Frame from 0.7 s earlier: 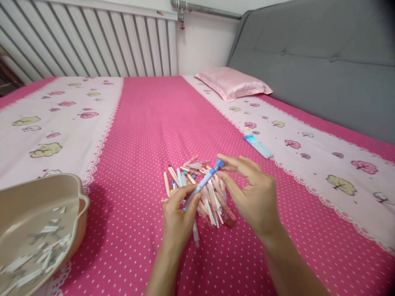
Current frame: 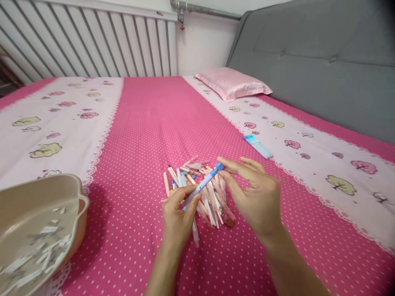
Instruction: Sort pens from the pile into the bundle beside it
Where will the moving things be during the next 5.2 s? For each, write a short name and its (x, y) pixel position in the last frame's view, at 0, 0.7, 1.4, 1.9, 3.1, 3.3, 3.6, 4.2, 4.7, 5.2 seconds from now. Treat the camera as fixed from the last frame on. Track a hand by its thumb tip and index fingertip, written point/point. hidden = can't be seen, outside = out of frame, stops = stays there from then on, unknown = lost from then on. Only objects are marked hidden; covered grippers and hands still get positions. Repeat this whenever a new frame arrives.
pale blue pen with dark blue top: (203, 183) (188, 175) (172, 181) (171, 180) (240, 157) (240, 157) (240, 159) (238, 157) (248, 149) (253, 148)
left hand: (199, 195)/(198, 190) (193, 190)/(194, 183) (186, 184)/(183, 183) (186, 186)/(183, 182) (187, 187)/(184, 185) stops
right hand: (224, 172)/(217, 159) (214, 180)/(206, 167) (193, 204)/(193, 200) (195, 198)/(195, 198) (250, 171)/(251, 172) (249, 171)/(251, 172) (250, 172)/(253, 173) (252, 168)/(252, 168) (260, 161)/(261, 162) (263, 158)/(265, 158)

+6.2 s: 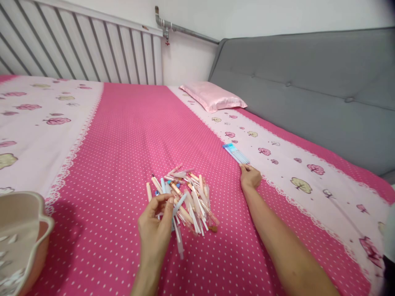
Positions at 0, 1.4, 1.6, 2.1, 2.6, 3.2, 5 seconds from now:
right hand: (242, 165)/(244, 164) (247, 171)/(247, 166) (247, 170)/(248, 167) (247, 170)/(247, 167) (246, 169)/(246, 167) (243, 167)/(244, 166) (196, 174)/(191, 175)

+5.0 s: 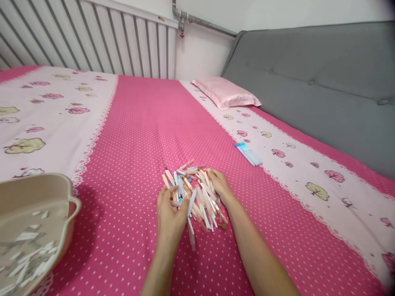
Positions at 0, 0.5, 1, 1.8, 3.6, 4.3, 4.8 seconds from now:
gray-blue pen grip barrel: (181, 186) hidden hidden hidden hidden (156, 185) (153, 189)
right hand: (208, 169)/(202, 170) (204, 177)/(199, 169) (195, 192)/(189, 179) (193, 188)/(186, 179) (199, 185)/(192, 177) (184, 213)/(184, 198) (199, 197)/(191, 195)

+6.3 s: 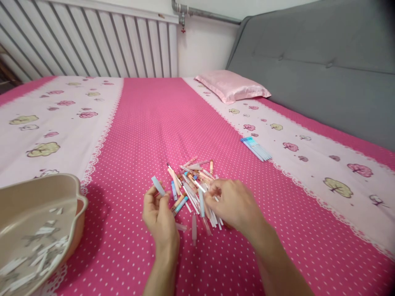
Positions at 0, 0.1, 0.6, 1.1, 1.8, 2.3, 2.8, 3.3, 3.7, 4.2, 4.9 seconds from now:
gray-blue pen grip barrel: (159, 187) (159, 187) (169, 185) (180, 193) (189, 194) (192, 195) (196, 195) (150, 190) (147, 191) (160, 185) (180, 185)
thin white pen refill: (201, 187) (205, 185) (226, 171) (228, 171) (222, 180) (215, 182) (204, 190) (143, 180) (138, 182) (151, 174) (179, 171)
light blue pen top with turquoise end: (181, 206) (181, 206) (181, 206) (181, 206) (181, 206) (181, 206) (181, 206) (181, 206) (178, 210) (192, 180) (205, 173)
left hand: (168, 192)/(163, 185) (168, 192)/(164, 185) (175, 190)/(173, 183) (182, 192)/(184, 192) (186, 196)/(194, 197) (189, 197)/(197, 200) (193, 200)/(203, 198) (159, 195)/(156, 186) (157, 195)/(152, 185) (169, 189)/(164, 180) (186, 189)/(184, 179)
right hand: (212, 195)/(211, 200) (217, 192)/(216, 197) (238, 174)/(239, 179) (243, 172)/(236, 166) (236, 174)/(228, 171) (228, 174)/(218, 171) (208, 184)/(196, 182) (190, 197)/(180, 195) (183, 203)/(179, 205) (199, 186)/(192, 180) (207, 177)/(203, 159)

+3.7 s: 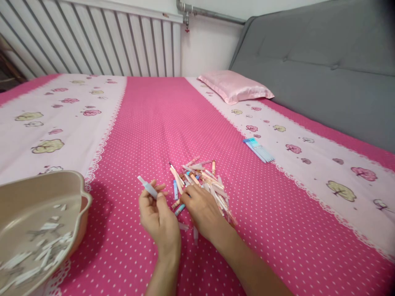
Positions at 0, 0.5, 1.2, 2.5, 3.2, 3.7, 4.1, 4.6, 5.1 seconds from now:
gray-blue pen grip barrel: (151, 190) (163, 184) (183, 184) (202, 190) (204, 192) (209, 192) (211, 196) (212, 212) (214, 212)
thin white pen refill: (141, 180) (155, 172) (182, 170) (211, 181) hidden hidden hidden hidden hidden
light blue pen top with turquoise end: (180, 210) (195, 180) (209, 173) (229, 172) (223, 175) (215, 170) (215, 169) (215, 174) (214, 174)
left hand: (160, 193)/(156, 184) (172, 188)/(167, 179) (189, 188)/(187, 178) (201, 196)/(207, 184) (204, 198)/(208, 185) (213, 199)/(215, 186) (215, 203)/(227, 198) (215, 208)/(228, 201) (219, 211)/(228, 205)
right hand: (185, 202)/(181, 204) (201, 186)/(195, 180) (210, 177)/(207, 159) (226, 175)/(224, 161) (223, 177)/(219, 160) (212, 180)/(209, 166) (213, 181)/(206, 167) (215, 185)/(204, 173) (210, 191)/(208, 179)

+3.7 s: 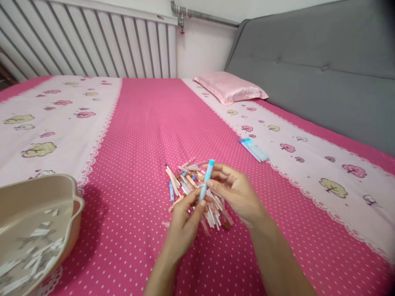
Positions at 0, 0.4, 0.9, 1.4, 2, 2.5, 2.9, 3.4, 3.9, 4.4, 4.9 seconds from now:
gray-blue pen grip barrel: (203, 193) (205, 197) (206, 213) (208, 213) (207, 211) (208, 212) (210, 213) (209, 213) (209, 204) (210, 223) (212, 215)
light blue pen top with turquoise end: (209, 171) (208, 170) (208, 174) (208, 175) (208, 175) (209, 176) (212, 177) (210, 177) (210, 179) stops
left hand: (207, 200)/(210, 187) (209, 204)/(221, 199) (209, 209)/(222, 201) (213, 211)/(222, 205) (212, 211)/(221, 202) (213, 211)/(223, 202) (216, 212)/(226, 203) (214, 211)/(225, 206) (217, 208)/(226, 202) (212, 218)/(228, 215) (218, 212)/(228, 209)
right hand: (206, 181)/(203, 167) (206, 182)/(200, 168) (208, 185)/(198, 174) (204, 192)/(202, 180) (208, 190)/(198, 171) (210, 188)/(202, 170) (210, 189)/(205, 172) (211, 192)/(198, 172) (204, 193)/(203, 179) (210, 194)/(198, 178) (205, 194)/(198, 179)

